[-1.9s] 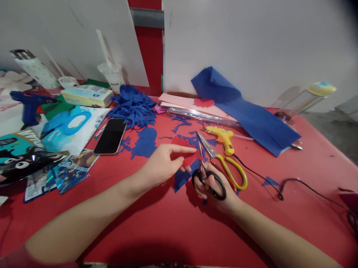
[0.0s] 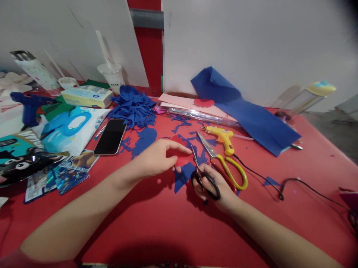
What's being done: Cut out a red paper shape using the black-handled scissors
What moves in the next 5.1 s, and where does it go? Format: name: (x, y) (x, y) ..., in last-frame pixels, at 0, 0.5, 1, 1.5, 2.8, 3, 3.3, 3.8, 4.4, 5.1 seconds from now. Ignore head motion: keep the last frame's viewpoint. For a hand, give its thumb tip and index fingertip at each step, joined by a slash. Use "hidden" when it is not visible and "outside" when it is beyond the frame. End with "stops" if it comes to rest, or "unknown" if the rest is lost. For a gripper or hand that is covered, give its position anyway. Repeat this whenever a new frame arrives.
black-handled scissors: (199, 171) (197, 174) (194, 178) (194, 178) (199, 176) (199, 176) (201, 173) (204, 174) (206, 171) (205, 171)
red paper shape: (181, 153) (175, 151) (173, 152) (173, 153) (179, 160) (179, 160) (183, 158) (187, 161) stops
left hand: (174, 161)/(191, 154) (168, 162)/(187, 161) (163, 163)/(185, 167) (162, 164)/(184, 169) (171, 167)/(191, 167) (172, 168)/(192, 167) (176, 166)/(194, 163) (180, 167)/(197, 161) (186, 164)/(199, 155) (186, 164)/(198, 155)
right hand: (203, 178)/(203, 178) (207, 182)/(203, 182) (203, 188)/(200, 185) (202, 189)/(200, 186) (210, 187)/(204, 184) (209, 186)/(204, 184) (209, 183)/(203, 184) (214, 181)/(204, 186) (215, 178)/(204, 181) (212, 178)/(203, 181)

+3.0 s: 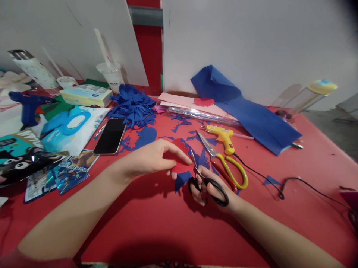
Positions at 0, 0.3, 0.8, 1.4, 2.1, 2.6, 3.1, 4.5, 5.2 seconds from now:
black-handled scissors: (199, 175) (201, 172) (204, 173) (206, 171) (205, 170) (205, 170) (203, 171) (202, 171) (201, 172)
red paper shape: (180, 159) (183, 158) (187, 161) (190, 161) (189, 160) (189, 161) (187, 158) (185, 159) (183, 159)
left hand: (172, 167)/(192, 167) (176, 165)/(194, 163) (180, 166)/(197, 161) (186, 163)/(199, 154) (186, 163)/(198, 155) (185, 163)/(198, 154) (183, 162)/(196, 154) (175, 165)/(194, 159) (174, 163)/(192, 158)
right hand: (210, 185)/(204, 183) (209, 183)/(203, 183) (214, 180)/(204, 185) (215, 177)/(204, 180) (212, 177)/(204, 180) (210, 177)/(204, 179) (208, 178)/(207, 180) (207, 180)/(203, 179) (204, 182)/(204, 179)

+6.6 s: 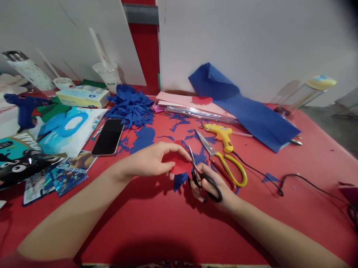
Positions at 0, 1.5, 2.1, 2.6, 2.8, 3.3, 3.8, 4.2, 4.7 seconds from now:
red paper shape: (179, 160) (180, 165) (179, 166) (178, 168) (178, 168) (178, 168) (178, 170) (177, 172) (176, 174)
left hand: (171, 167)/(189, 163) (174, 169)/(191, 165) (172, 171)/(191, 166) (169, 172)/(189, 168) (169, 172)/(188, 168) (169, 173)/(189, 168) (168, 173)/(189, 170) (166, 173)/(189, 171) (164, 174)/(187, 173)

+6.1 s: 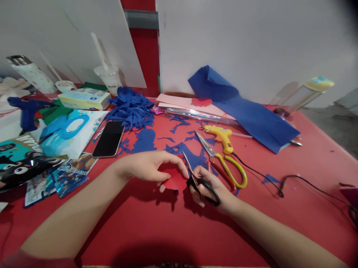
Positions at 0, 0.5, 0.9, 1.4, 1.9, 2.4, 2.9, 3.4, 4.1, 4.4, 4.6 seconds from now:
black-handled scissors: (194, 176) (194, 176) (195, 176) (195, 176) (195, 176) (195, 176) (198, 173) (198, 179) (207, 168) (208, 169) (206, 171)
red paper shape: (175, 179) (175, 180) (176, 181) (177, 181) (177, 181) (177, 181) (176, 185) (180, 201) (189, 176) stops
left hand: (163, 178)/(187, 179) (164, 179)/(186, 182) (166, 180)/(188, 181) (166, 181)/(188, 183) (166, 181)/(189, 183) (166, 180)/(188, 183) (165, 183)/(187, 189) (169, 197)/(186, 211) (175, 172)/(182, 173) (177, 171)/(180, 161) (182, 183)/(189, 174)
right hand: (199, 186)/(199, 182) (199, 186)/(198, 182) (199, 185)/(200, 182) (200, 185)/(199, 181) (201, 184)/(200, 181) (200, 184)/(200, 180) (203, 181)/(198, 178) (188, 194)/(199, 180) (197, 177)/(210, 171) (198, 177)/(211, 171) (197, 180)/(210, 174)

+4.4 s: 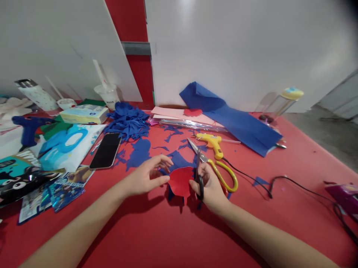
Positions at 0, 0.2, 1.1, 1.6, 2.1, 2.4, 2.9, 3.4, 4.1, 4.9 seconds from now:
black-handled scissors: (198, 174) (196, 176) (191, 182) (186, 174) (186, 178) (188, 178) (188, 177) (199, 168) (200, 170) (201, 172)
red paper shape: (181, 182) (181, 184) (175, 192) (167, 181) (161, 162) (169, 162) (169, 160) (179, 172) stops
left hand: (169, 177)/(172, 168) (174, 189)/(181, 180) (175, 193)/(181, 187) (167, 184)/(172, 176) (161, 164)/(166, 158) (168, 162)/(177, 157) (168, 160)/(174, 150) (179, 174)/(183, 164) (178, 170)/(180, 170) (178, 169)/(178, 169)
right hand: (189, 183)/(201, 176) (188, 185)/(200, 179) (184, 192)/(194, 185) (186, 177)/(189, 180) (202, 182)/(185, 186) (202, 189)/(189, 185) (200, 190)/(189, 184) (188, 175)/(200, 170) (190, 175)/(202, 171) (190, 178)/(204, 171)

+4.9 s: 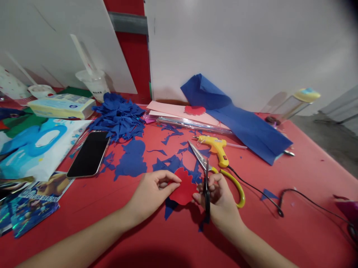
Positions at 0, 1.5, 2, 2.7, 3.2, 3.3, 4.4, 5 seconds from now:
black-handled scissors: (206, 189) (203, 193) (200, 194) (201, 172) (193, 181) stops
red paper shape: (183, 188) (185, 199) (183, 196) (164, 150) (166, 160) (168, 162) (170, 166) (169, 166)
left hand: (178, 185)/(179, 185) (181, 193)/(190, 193) (180, 194)/(188, 193) (162, 149)/(173, 146) (161, 157)/(175, 154) (163, 158)/(176, 156) (164, 162)/(178, 159) (163, 162)/(176, 158)
right hand: (193, 197)/(211, 189) (191, 200)/(210, 195) (188, 198)/(206, 193) (208, 188)/(204, 179) (207, 195)/(195, 188) (205, 198)/(195, 189) stops

